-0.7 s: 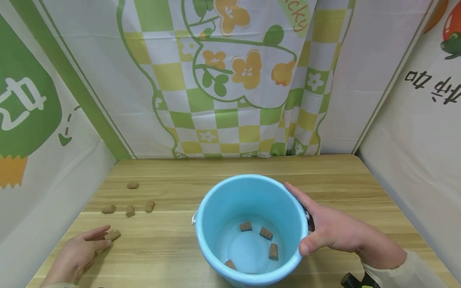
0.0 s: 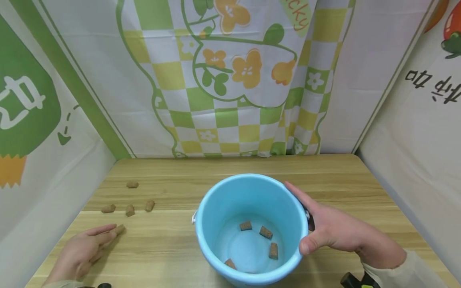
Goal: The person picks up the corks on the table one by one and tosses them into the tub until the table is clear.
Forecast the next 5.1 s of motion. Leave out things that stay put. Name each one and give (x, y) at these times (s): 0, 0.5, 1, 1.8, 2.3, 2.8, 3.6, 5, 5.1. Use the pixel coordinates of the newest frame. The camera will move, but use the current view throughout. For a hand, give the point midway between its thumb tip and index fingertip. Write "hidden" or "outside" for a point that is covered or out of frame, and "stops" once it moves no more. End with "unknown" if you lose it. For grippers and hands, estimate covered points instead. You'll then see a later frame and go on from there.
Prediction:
brown cork: (118, 230) (131, 215) (146, 195) (177, 180) (199, 182) (215, 183) (239, 242) stops
left hand: (116, 225) (128, 210) (142, 191) (172, 179) (193, 180) (208, 182) (208, 182) (116, 172) (112, 174)

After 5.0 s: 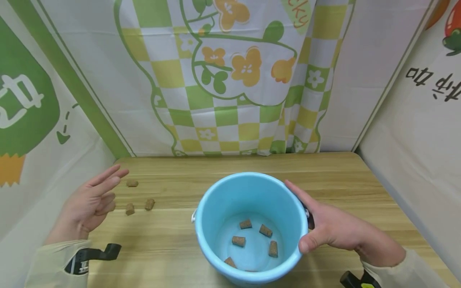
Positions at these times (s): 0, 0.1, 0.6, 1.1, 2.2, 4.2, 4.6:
left hand: (116, 171) (111, 173) (97, 189) unknown

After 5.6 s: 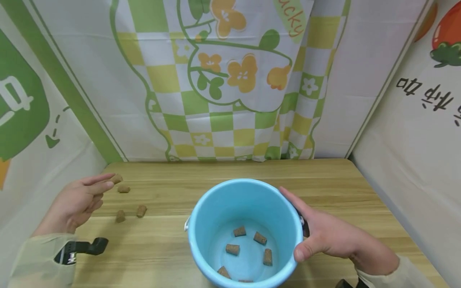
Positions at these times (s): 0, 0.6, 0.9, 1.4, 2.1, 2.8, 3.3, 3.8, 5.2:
brown cork: (115, 180) (132, 174) (142, 173) (169, 176) (197, 189) (211, 197) (228, 239) stops
left hand: (111, 177) (128, 171) (139, 170) (167, 175) (194, 188) (207, 196) (206, 194) (186, 185) (113, 190)

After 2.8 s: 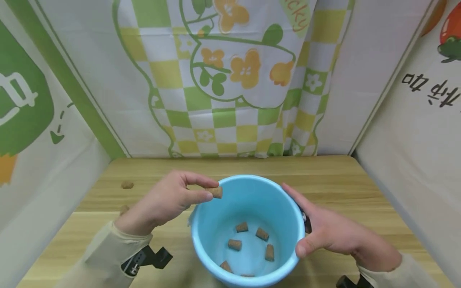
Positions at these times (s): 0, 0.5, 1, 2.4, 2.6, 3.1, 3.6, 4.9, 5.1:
brown cork: (214, 192) (230, 233) stops
left hand: (210, 191) (208, 189) (188, 180) (117, 185) (115, 189) (111, 197) (110, 204) (127, 205) (129, 206)

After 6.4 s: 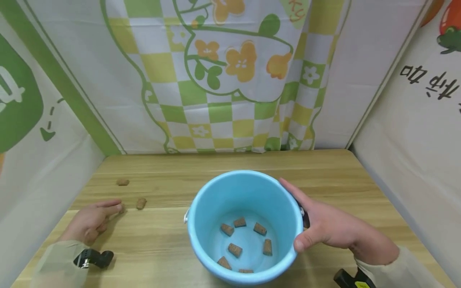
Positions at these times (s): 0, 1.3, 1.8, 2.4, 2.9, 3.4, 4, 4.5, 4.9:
brown cork: (121, 208) (146, 177) (162, 174) (187, 181) (201, 187) (209, 191) (217, 241) stops
left hand: (118, 202) (142, 173) (161, 171) (185, 178) (197, 184) (207, 188) (196, 177) (156, 162) (131, 176)

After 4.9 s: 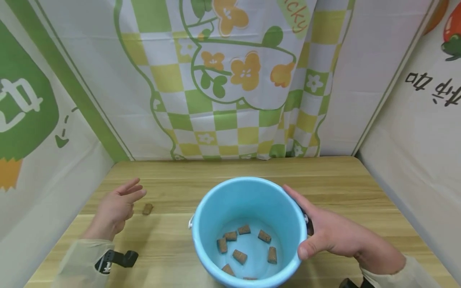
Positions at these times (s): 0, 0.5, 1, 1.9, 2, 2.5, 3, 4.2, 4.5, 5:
brown cork: (148, 209) (148, 209) (148, 209) (148, 208) (149, 208) (149, 208) (153, 204) (174, 185) (182, 185) (203, 195)
left hand: (139, 182) (135, 196) (137, 201) (146, 202) (147, 202) (147, 204) (151, 199) (172, 180) (181, 180) (201, 191)

